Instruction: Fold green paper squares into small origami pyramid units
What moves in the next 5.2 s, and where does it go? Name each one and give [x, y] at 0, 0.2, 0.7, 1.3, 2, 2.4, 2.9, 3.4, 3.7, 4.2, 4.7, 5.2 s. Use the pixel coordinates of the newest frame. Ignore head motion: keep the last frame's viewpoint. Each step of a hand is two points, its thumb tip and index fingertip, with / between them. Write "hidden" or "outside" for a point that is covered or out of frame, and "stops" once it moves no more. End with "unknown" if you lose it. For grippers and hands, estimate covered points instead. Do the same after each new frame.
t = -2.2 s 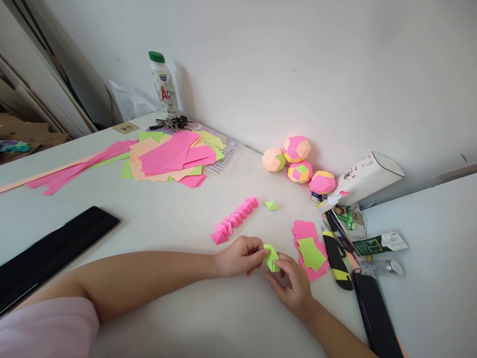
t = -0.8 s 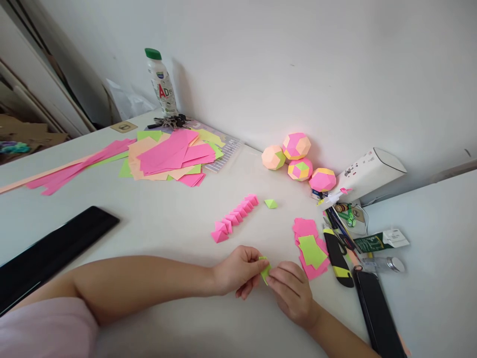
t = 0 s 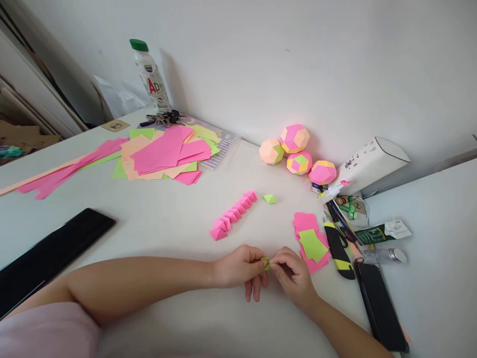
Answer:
left hand: [276, 263]/[269, 276] [279, 272]/[273, 278] [275, 273]/[272, 278] [266, 272]/[263, 274] [266, 274]/[264, 276] [272, 268]/[263, 268] [277, 264]/[266, 266] [276, 267]/[263, 270] [274, 269]/[261, 270] stops
right hand: [274, 264]/[270, 269] [272, 263]/[269, 267] [271, 263]/[271, 265] [273, 268]/[273, 271] [276, 276]/[277, 277] [276, 271]/[278, 272] [273, 264]/[275, 265] [272, 267]/[275, 269] [269, 267]/[271, 272] [269, 270]/[268, 273] stops

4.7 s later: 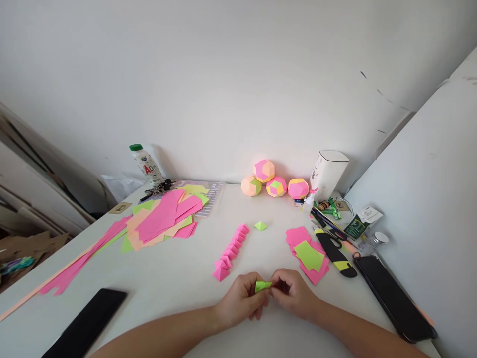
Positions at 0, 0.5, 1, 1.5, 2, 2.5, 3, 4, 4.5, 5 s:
green origami pyramid unit: [263, 286] [263, 284] [265, 281] [269, 274] [268, 275] [270, 275] [269, 268] [260, 263] [264, 259] [264, 259]
left hand: [272, 290]/[264, 294] [271, 288]/[264, 294] [276, 287]/[267, 298] [271, 277]/[269, 286] [267, 279]/[270, 287] [272, 281]/[266, 287] [266, 270]/[265, 282] [262, 260]/[265, 267] [261, 268]/[268, 273] [263, 265]/[259, 271]
right hand: [273, 291]/[273, 294] [273, 291]/[273, 294] [274, 290]/[274, 291] [273, 274]/[276, 283] [272, 275]/[276, 284] [271, 281]/[277, 290] [272, 272]/[277, 276] [269, 268]/[262, 271] [266, 266]/[273, 258] [265, 265]/[267, 261]

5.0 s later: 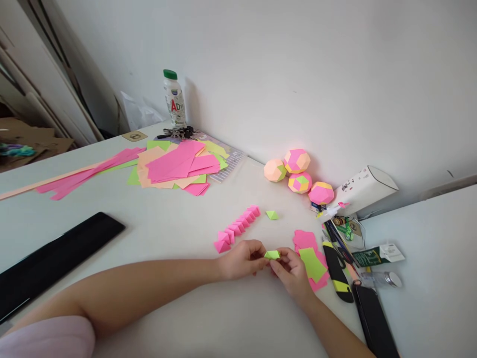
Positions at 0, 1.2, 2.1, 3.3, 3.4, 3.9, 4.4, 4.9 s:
left hand: [272, 261]/[263, 264] [267, 265]/[260, 267] [272, 265]/[265, 264] [274, 259]/[273, 264] [272, 262]/[277, 266] [268, 266]/[277, 268] [267, 263]/[275, 249] [266, 272]/[278, 257]
right hand: [272, 260]/[272, 256] [270, 265]/[272, 267] [271, 261]/[271, 267] [271, 267]/[265, 268] [272, 267]/[266, 266] [272, 262]/[279, 263] [273, 260]/[276, 254] [272, 271]/[269, 270]

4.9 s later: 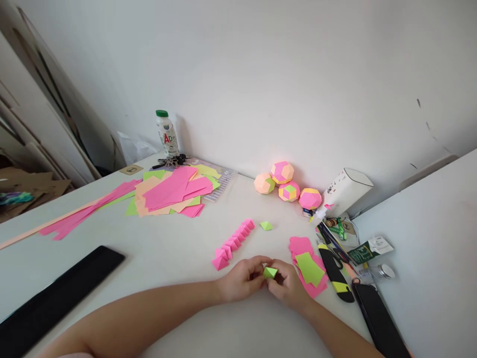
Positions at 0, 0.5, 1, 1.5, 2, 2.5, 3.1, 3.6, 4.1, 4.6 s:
green origami pyramid unit: [271, 271] [267, 270] [270, 267] [268, 265] [272, 251] [266, 228] stops
green paper square: [310, 270] [310, 270] [310, 270] [310, 270] [310, 270] [310, 270] [310, 270] [307, 262] [305, 263] [274, 273]
left hand: [263, 281]/[273, 265] [260, 271]/[268, 260] [266, 258]/[263, 265] [265, 258]/[259, 262] [268, 292]/[270, 280] [266, 325]/[284, 295] [269, 345]/[286, 296] [269, 349]/[286, 296] [270, 350]/[287, 298] [270, 273]/[275, 268]
right hand: [269, 280]/[266, 279] [272, 274]/[269, 264] [273, 266]/[267, 262] [272, 263]/[271, 266] [277, 249]/[276, 253] [270, 228]/[269, 231] [297, 238]/[293, 237] [304, 267]/[306, 255] [309, 260]/[304, 248] [280, 261]/[281, 267]

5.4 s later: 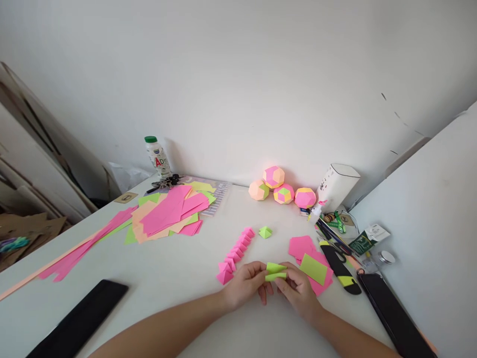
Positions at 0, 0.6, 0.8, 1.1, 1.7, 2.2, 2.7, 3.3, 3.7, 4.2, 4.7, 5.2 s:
green paper square: [276, 272] [273, 273] [271, 270] [270, 270] [269, 270] [270, 271] [270, 275] [271, 281] [271, 280] [266, 272] stops
left hand: [270, 268]/[271, 279] [272, 274]/[269, 279] [271, 274]/[269, 278] [272, 274]/[269, 277] [271, 275]/[270, 278] [271, 276]/[270, 279] [275, 282]/[269, 282] [273, 286]/[272, 285] [271, 287]/[273, 284] [270, 277]/[267, 273] [273, 281]/[270, 272] [272, 281]/[268, 283]
right hand: [276, 278]/[274, 286] [276, 276]/[275, 274] [276, 273]/[275, 276] [276, 274]/[276, 279] [276, 274]/[275, 279] [276, 275]/[275, 279] [275, 278]/[275, 283] [273, 292]/[275, 295] [278, 292]/[277, 292] [276, 280]/[276, 282] stops

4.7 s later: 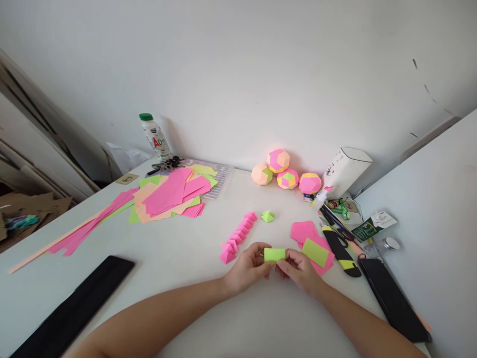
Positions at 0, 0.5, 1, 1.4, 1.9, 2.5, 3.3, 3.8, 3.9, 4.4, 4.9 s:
left hand: [276, 263]/[273, 254] [275, 263]/[271, 265] [268, 245]/[268, 252] [273, 255]/[272, 254] [273, 254]/[272, 257] [272, 251]/[270, 263] [276, 262]/[271, 266] [277, 261]/[270, 268] [277, 261]/[270, 267] [275, 255]/[271, 260] [276, 258]/[271, 264]
right hand: [279, 261]/[280, 268] [280, 260]/[281, 266] [278, 258]/[278, 264] [279, 258]/[276, 258] [280, 262]/[279, 249] [277, 264]/[274, 268] [278, 259]/[279, 263] [278, 260]/[279, 264] [278, 260]/[279, 264] [278, 258]/[277, 261] [279, 257]/[280, 265]

